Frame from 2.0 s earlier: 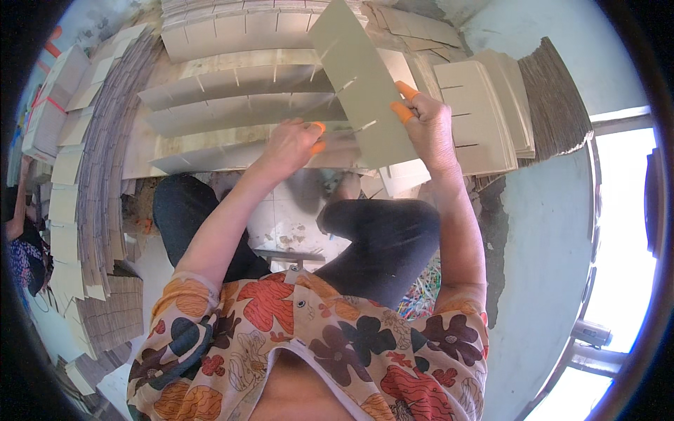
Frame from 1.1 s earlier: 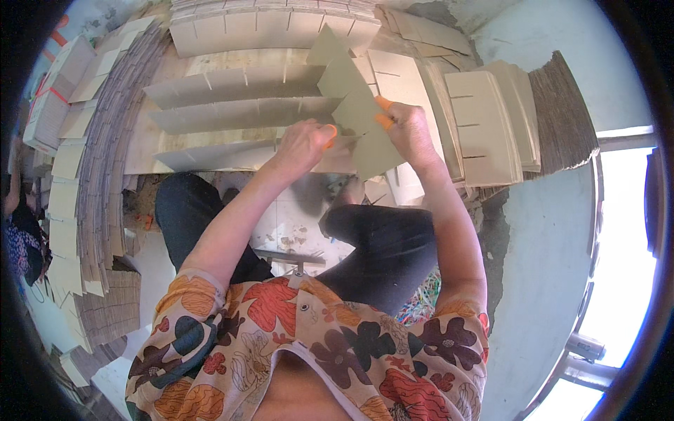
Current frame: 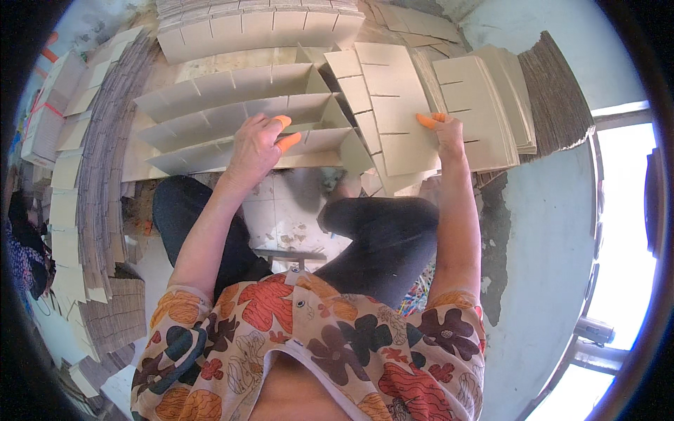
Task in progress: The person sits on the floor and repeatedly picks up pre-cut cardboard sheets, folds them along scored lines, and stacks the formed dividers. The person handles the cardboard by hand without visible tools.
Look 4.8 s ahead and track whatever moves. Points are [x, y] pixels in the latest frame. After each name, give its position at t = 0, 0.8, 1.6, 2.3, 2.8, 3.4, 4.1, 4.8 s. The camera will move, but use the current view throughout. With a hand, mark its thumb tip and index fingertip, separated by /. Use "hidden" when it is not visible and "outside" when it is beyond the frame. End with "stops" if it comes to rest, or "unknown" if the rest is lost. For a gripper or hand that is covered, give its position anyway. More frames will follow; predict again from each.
slotted cardboard divider grid: [251, 114] [242, 118] [235, 115] [249, 115] [254, 115] [234, 118] [233, 112] [240, 116]
short slotted cardboard sheet: [400, 108] [372, 80] [301, 97] [298, 115] stops
short slotted cardboard sheet: hidden hidden [391, 96] [391, 96] [424, 90] [280, 87] [260, 94] [253, 115]
left hand: [295, 138]/[287, 122] [283, 144]/[277, 135] [289, 139]/[283, 135] [289, 141]/[283, 133] [288, 142]/[282, 132] [247, 145]/[241, 139] [254, 141]/[249, 136] [252, 140]/[249, 135]
right hand: [422, 113]/[424, 116] [400, 80]/[411, 60] [310, 96]/[314, 89] [383, 77]/[405, 57] [449, 102]/[451, 103] [313, 87]/[315, 54] [295, 95]/[284, 80] [272, 109]/[266, 102]

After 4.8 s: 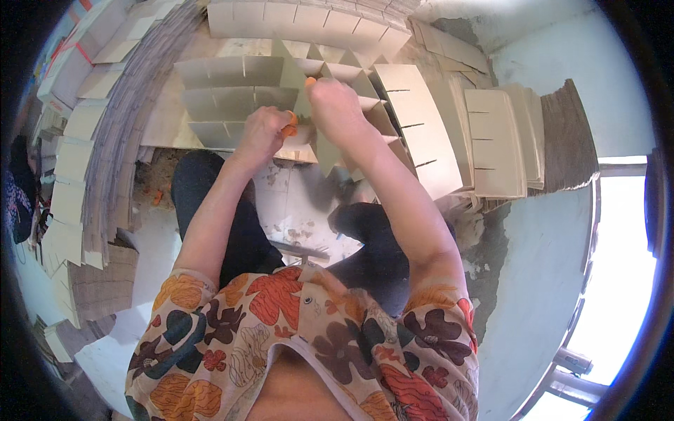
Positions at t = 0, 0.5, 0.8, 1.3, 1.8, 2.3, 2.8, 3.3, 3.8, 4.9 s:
slotted cardboard divider grid: [284, 103] [299, 106] [302, 107] [299, 108] [298, 109] [256, 105] [256, 106] [283, 106] [292, 107] [301, 110]
short slotted cardboard sheet: [421, 128] [421, 128] [423, 135] [421, 136] [463, 102] [283, 81] [273, 89] [263, 99] [266, 114] [272, 115]
short slotted cardboard sheet: hidden hidden hidden hidden [417, 132] [417, 132] [417, 132] [417, 132] [417, 132] [437, 132]
left hand: [291, 130]/[289, 123] [292, 134]/[291, 123] [283, 136]/[279, 118] [287, 138]/[282, 124] [267, 134]/[258, 114] [248, 133]/[243, 129] [251, 131]/[249, 127] [254, 131]/[251, 125] [254, 131]/[251, 129] [251, 134]/[249, 123]
right hand: [321, 104]/[316, 96] [379, 93]/[387, 82] [437, 131]/[448, 129] [437, 135]/[438, 137] [490, 111]/[491, 106] [305, 58]/[311, 41] [284, 64]/[284, 54] [286, 94]/[288, 74] [284, 141]/[288, 130] [460, 127]/[457, 128]

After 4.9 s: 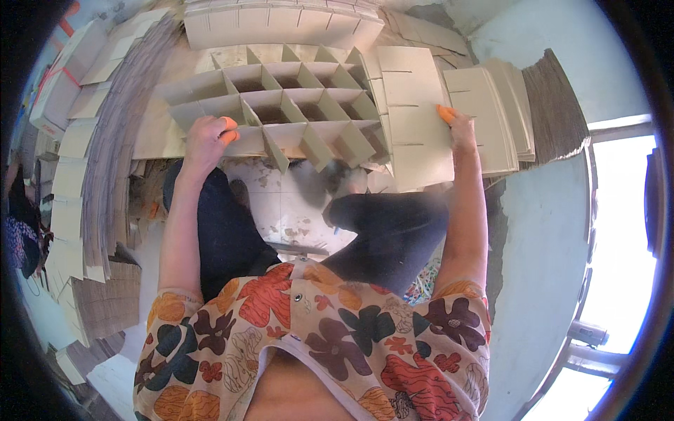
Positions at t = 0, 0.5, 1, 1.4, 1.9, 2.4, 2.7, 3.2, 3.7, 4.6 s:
slotted cardboard divider grid: [279, 108] [250, 111] [263, 112] [261, 109] [260, 104] [266, 108] [281, 101] [299, 98] [316, 98] [72, 136]
short slotted cardboard sheet: [416, 114] [304, 78] [195, 99] [184, 103] [187, 117] [195, 120] hidden hidden hidden hidden
short slotted cardboard sheet: hidden hidden [392, 110] [392, 110] [392, 110] [392, 110] [392, 110] [420, 112] [492, 128] [445, 79]
left hand: [233, 138]/[230, 127] [195, 148]/[187, 130] [198, 141]/[195, 136] [199, 140]/[196, 136] [202, 138]/[198, 136] [200, 145]/[198, 121] [229, 125]/[236, 69] [231, 77]/[248, 47] [220, 94]/[221, 87] [79, 155]/[79, 148]
right hand: [439, 106]/[437, 108] [336, 53]/[354, 26] [215, 71]/[221, 46] [206, 77]/[209, 61] [208, 113]/[213, 103] [219, 133]/[229, 121] [380, 99]/[413, 74] [437, 120]/[442, 120] [500, 133]/[508, 145] [472, 90]/[465, 91]

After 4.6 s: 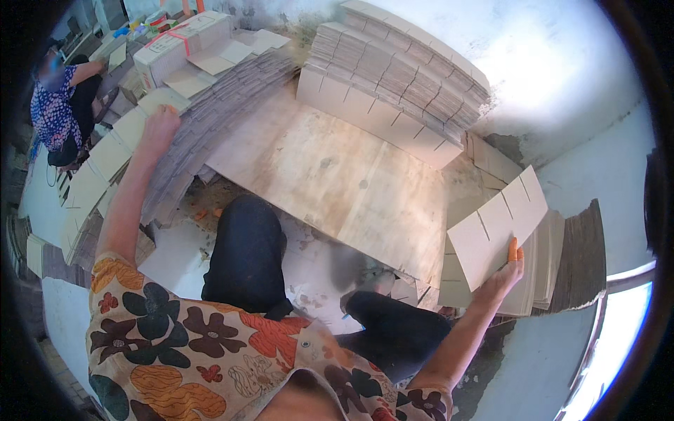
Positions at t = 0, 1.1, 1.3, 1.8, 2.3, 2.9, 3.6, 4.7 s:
short slotted cardboard sheet: [498, 226] [469, 198] [481, 190] [492, 185] [494, 186] [490, 188] [485, 196] [486, 193]
long slotted cardboard strip: [374, 118] [374, 118] [377, 119] [380, 141] [378, 130] [376, 128] [359, 166] [362, 189]
left hand: [166, 123]/[169, 118] [423, 136]/[431, 125] [420, 129]/[427, 123] [418, 153]/[421, 154] [418, 146]/[421, 144] [413, 138]/[416, 136] [419, 187]/[421, 188] [422, 213]/[431, 210]
right hand: [517, 239]/[511, 237] [475, 211]/[487, 207] [475, 213]/[488, 209] [477, 211]/[499, 204] [477, 211]/[501, 204] [474, 212]/[498, 205] stops

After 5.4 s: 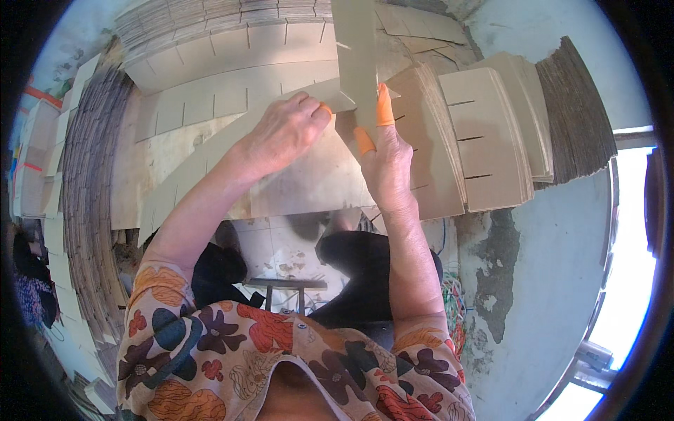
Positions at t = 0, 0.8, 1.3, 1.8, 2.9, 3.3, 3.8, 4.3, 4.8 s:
short slotted cardboard sheet: [359, 68] [360, 82] [360, 86] [366, 84] [357, 73] [355, 74] [355, 64] stops
long slotted cardboard strip: [247, 142] [297, 155] [301, 154] [303, 151] [300, 155] [296, 154] [294, 154] [301, 151] [301, 151]
long slotted cardboard strip: [237, 93] [230, 95] [231, 94] [236, 89] [258, 88] [276, 97] [293, 99] [301, 93] [300, 94]
left hand: [312, 126]/[319, 117] [298, 112]/[291, 80] [292, 104]/[287, 93] [288, 71]/[293, 68] [311, 70]/[313, 68] [325, 86]/[326, 83] [293, 39]/[293, 12] [291, 27]/[293, 21] [291, 28]/[292, 24]
right hand: [363, 135]/[388, 86] [376, 155]/[387, 105] [377, 153]/[387, 104] [378, 156]/[391, 103] [369, 153]/[383, 101] [369, 150]/[377, 101] [367, 155]/[378, 108] [372, 152]/[379, 104] [375, 156]/[378, 106]

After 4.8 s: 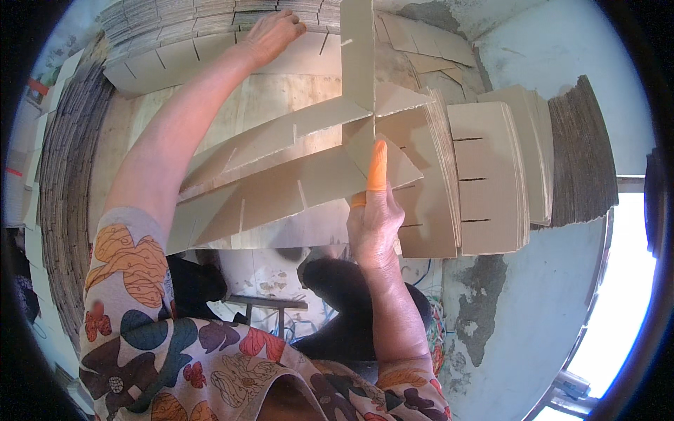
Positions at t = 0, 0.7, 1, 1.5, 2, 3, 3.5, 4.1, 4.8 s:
short slotted cardboard sheet: [358, 89] [360, 93] [362, 93] [353, 93] [351, 99] [341, 109] [341, 135] [354, 177] [354, 177]
long slotted cardboard strip: [290, 187] [292, 186] [289, 187] [280, 193] [275, 203] [271, 213] [274, 219] [262, 231] [248, 227]
long slotted cardboard strip: [293, 131] [295, 130] [295, 129] [286, 132] [281, 142] [274, 150] [253, 167] [237, 174] [237, 174]
long slotted cardboard strip: [223, 55] [224, 53] [222, 63] [230, 67] [226, 83] [226, 95] [226, 122] [216, 120] [216, 120]
left hand: [292, 35]/[293, 30] [297, 33]/[299, 28] [289, 48]/[294, 45] [300, 52]/[305, 50] [298, 60]/[292, 54] [295, 76]/[288, 68] [294, 104]/[280, 90] [217, 230]/[208, 189] [243, 215]/[234, 198]
right hand: [371, 197]/[382, 145] [369, 192]/[382, 144] [362, 198]/[383, 146] [358, 194]/[380, 142] [359, 198]/[379, 144] [356, 199]/[370, 148] [375, 206]/[373, 164] [446, 215]/[466, 196] [447, 205]/[464, 202]

